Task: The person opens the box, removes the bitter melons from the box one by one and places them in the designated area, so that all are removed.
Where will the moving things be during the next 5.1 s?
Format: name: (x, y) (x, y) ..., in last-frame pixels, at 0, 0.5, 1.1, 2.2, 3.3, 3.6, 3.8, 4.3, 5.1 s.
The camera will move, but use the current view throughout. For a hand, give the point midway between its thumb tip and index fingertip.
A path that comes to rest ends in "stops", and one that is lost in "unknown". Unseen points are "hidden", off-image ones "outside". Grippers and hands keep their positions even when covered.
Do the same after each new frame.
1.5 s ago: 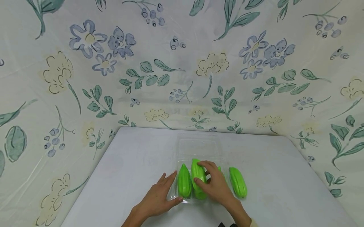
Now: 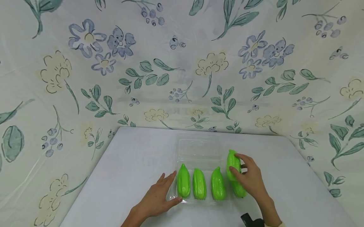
green bitter melon: (234, 166) (243, 167) (248, 169) (248, 179) stops
right hand: (229, 162) (238, 163) (244, 164) (243, 174) (244, 165) (241, 163) (240, 162) (233, 161) (205, 170)

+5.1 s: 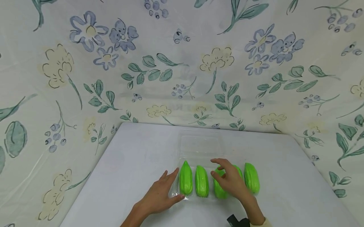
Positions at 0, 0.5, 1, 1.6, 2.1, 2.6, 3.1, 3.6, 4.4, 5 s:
green bitter melon: (202, 182) (202, 182) (202, 182) (199, 181) (199, 180) (203, 175) (216, 167) (236, 163) (255, 165) (265, 171)
right hand: (207, 167) (199, 172) (195, 175) (190, 178) (191, 175) (195, 170) (209, 162) (229, 158) (249, 160) (260, 166)

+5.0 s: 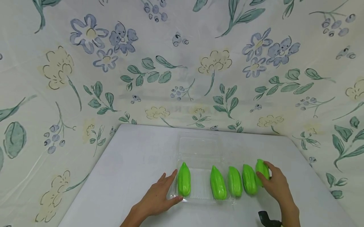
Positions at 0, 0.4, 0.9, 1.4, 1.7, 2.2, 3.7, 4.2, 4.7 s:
right hand: (257, 168) (257, 172) (256, 173) (257, 171) (254, 167) (244, 160) (197, 165) (188, 171) (181, 175)

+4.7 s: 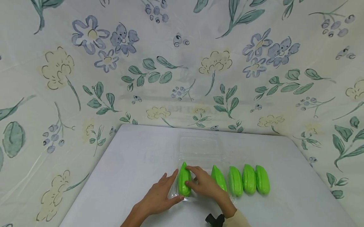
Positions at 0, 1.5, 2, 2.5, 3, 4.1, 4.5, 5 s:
green bitter melon: (184, 180) (193, 176) (204, 170) (215, 167) (221, 166) (237, 167) (247, 167) (261, 168)
right hand: (181, 175) (188, 170) (199, 165) (211, 162) (217, 161) (234, 161) (244, 162) (258, 163)

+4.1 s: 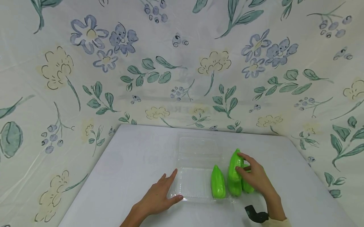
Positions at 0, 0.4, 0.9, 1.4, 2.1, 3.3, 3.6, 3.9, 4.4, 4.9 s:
green bitter melon: (235, 166) (246, 167) (259, 167) (268, 171) (274, 176) (282, 188) stops
right hand: (233, 161) (243, 162) (257, 162) (267, 165) (273, 169) (279, 181) (279, 182) (281, 181) (285, 181) (280, 174)

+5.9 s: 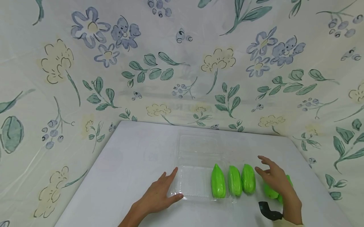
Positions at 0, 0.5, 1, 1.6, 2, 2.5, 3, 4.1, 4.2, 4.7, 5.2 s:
green bitter melon: (218, 182) (218, 182) (218, 182) (218, 182) (218, 182) (218, 182) (216, 182) (211, 179) (212, 178) (227, 174) (249, 173)
right hand: (253, 163) (234, 157) (224, 158) (215, 161) (212, 166) (209, 170) (206, 175) (203, 175) (204, 174) (219, 169) (243, 168)

